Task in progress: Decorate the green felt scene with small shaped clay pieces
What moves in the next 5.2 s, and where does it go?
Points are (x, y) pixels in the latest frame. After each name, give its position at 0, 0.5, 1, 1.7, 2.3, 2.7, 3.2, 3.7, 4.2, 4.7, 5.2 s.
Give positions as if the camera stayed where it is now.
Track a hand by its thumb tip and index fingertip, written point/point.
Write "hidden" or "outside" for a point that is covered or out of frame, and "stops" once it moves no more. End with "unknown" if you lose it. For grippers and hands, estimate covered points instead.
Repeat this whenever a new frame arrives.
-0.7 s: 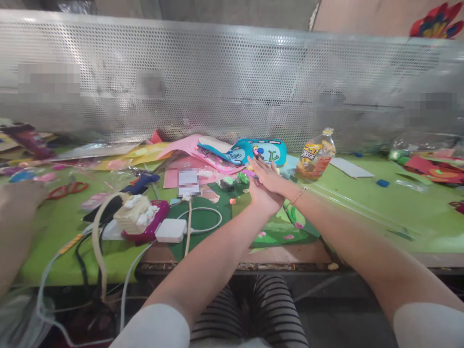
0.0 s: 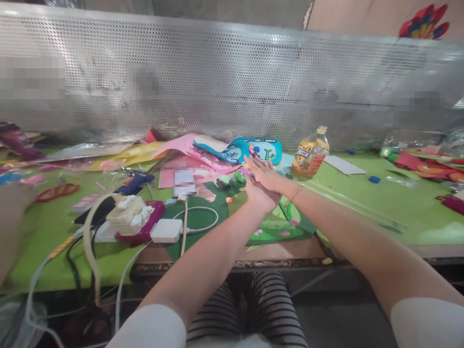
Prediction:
thin dark clay strand: hidden hidden (258, 180) (257, 184) (254, 183) (263, 177) (279, 181) (281, 186) (277, 190) stops
left hand: (248, 174)/(267, 161) (246, 174)/(266, 161) (243, 175)/(266, 167) (238, 171)/(264, 164) (240, 172)/(260, 167) (241, 170)/(263, 166) (246, 164)/(264, 162) (299, 194)/(310, 207) (327, 276)/(325, 270) (321, 275)/(327, 269) (325, 279)/(325, 269)

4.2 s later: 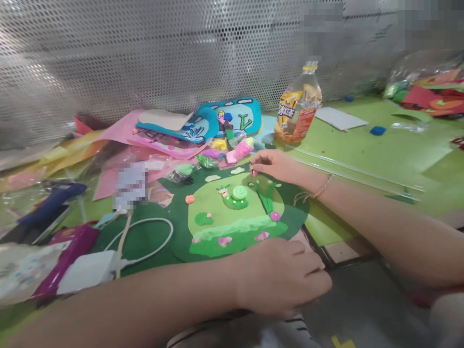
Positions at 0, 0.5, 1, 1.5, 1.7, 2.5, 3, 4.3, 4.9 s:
left hand: (317, 301)/(315, 285) (310, 304)/(317, 284) (315, 311)/(315, 285) stops

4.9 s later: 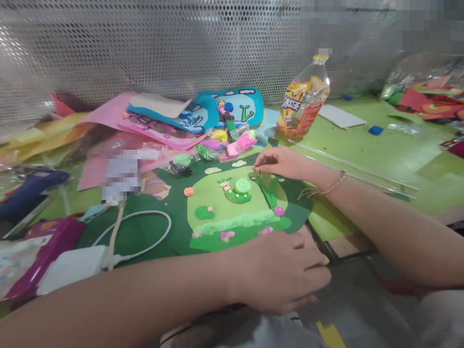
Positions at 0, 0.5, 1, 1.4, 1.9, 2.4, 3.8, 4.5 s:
left hand: (321, 303)/(319, 278) (326, 297)/(322, 278) (323, 298)/(318, 277) (322, 273)/(314, 261) (251, 187)/(255, 182) (254, 189)/(257, 187) (253, 187)/(258, 184) (256, 183)/(260, 180)

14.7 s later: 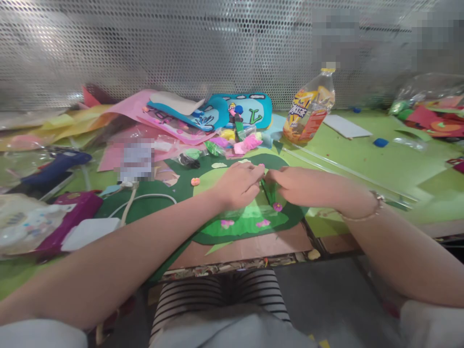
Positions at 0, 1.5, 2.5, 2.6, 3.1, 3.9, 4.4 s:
black clay in clear wrapper: (190, 160) (190, 160) (190, 160) (190, 160) hidden hidden (246, 144)
left hand: (256, 185)/(258, 186) (256, 186)/(260, 186) (250, 177)/(244, 167) (247, 173)/(239, 164) (207, 166)/(203, 159) (202, 163)/(197, 157) (252, 152)/(247, 145)

